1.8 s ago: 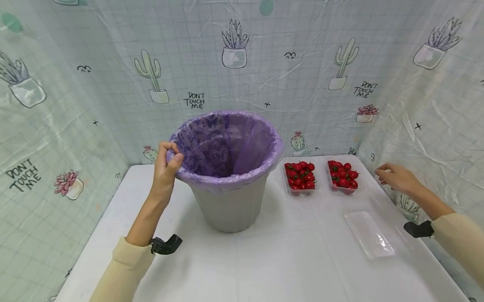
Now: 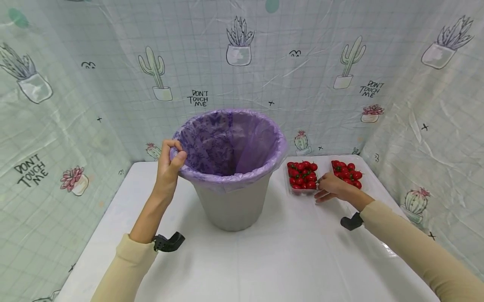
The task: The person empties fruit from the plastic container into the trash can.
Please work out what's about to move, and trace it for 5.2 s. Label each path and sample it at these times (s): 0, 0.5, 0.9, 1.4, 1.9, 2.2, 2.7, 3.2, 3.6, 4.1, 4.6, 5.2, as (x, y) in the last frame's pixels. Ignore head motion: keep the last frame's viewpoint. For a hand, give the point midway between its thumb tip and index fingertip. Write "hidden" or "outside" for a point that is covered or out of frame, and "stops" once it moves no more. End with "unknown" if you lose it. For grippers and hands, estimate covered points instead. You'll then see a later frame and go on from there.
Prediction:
clear plastic fruit container: (302, 179) (302, 179) (302, 182) (302, 179) (310, 166) (314, 151) (321, 130) (315, 114) (304, 101) (290, 99) (277, 97) (269, 100)
pile of red cherry tomatoes: (302, 175) (301, 176) (302, 179) (301, 175) (309, 161) (314, 146) (320, 125) (313, 109) (302, 96) (287, 93) (274, 92) (265, 95)
right hand: (317, 185) (314, 184) (316, 187) (317, 180) (325, 166) (332, 153) (337, 128) (333, 104) (323, 89) (307, 82) (292, 79) (283, 79)

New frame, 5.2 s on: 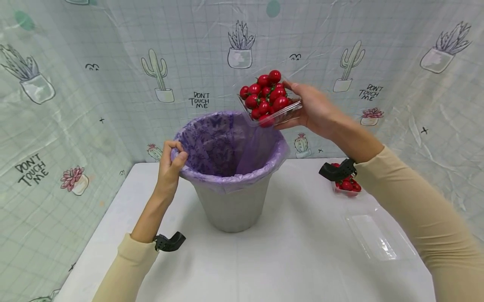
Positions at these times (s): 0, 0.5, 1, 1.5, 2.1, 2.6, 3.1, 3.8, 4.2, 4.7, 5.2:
clear plastic fruit container: (269, 102) (263, 102) (261, 102) stops
pile of red cherry tomatoes: (265, 96) (260, 100) (259, 100) (258, 101) stops
right hand: (283, 81) (278, 83) (276, 83) stops

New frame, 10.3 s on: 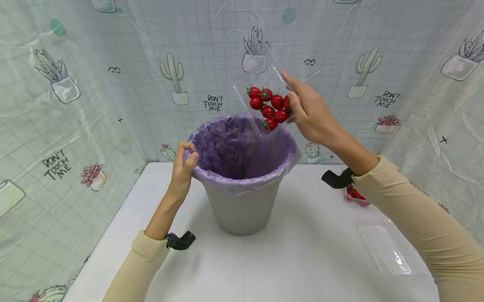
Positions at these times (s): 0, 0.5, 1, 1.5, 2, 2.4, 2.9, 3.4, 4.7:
clear plastic fruit container: (263, 96) (262, 97) (260, 97) (259, 95) (258, 94) (259, 93) (258, 95) (257, 92) (255, 88)
pile of red cherry tomatoes: (269, 107) (269, 107) (267, 108) (267, 108) (266, 107) (266, 109) (266, 121) (267, 116) (266, 110)
right hand: (284, 81) (283, 83) (280, 83) (280, 84) (280, 84) (280, 84) (279, 85) (278, 82) (275, 76)

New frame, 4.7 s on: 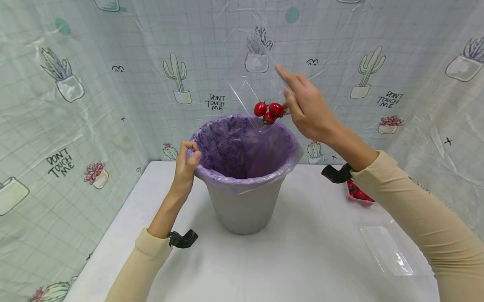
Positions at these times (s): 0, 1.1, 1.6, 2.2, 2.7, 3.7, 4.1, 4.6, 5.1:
clear plastic fruit container: (259, 89) (259, 87) (258, 87) (258, 88) (259, 87) (267, 84) (286, 84) (314, 90) (325, 104)
right hand: (279, 77) (279, 78) (279, 78) (279, 78) (280, 79) (290, 77) (306, 76) (331, 79) (343, 93)

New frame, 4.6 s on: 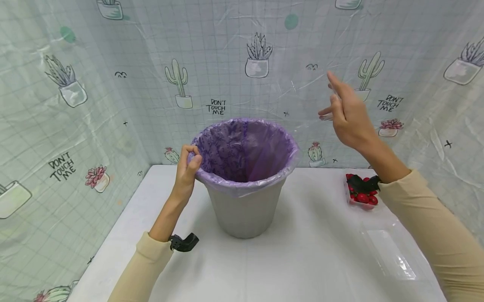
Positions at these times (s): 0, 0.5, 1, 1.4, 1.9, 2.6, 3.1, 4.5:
clear plastic fruit container: (312, 94) (323, 107) (322, 125) (317, 141) (314, 157) (309, 177) (309, 184) (307, 188)
right hand: (328, 83) (341, 97) (339, 115) (335, 130) (330, 145) (320, 163) (323, 173) (337, 173)

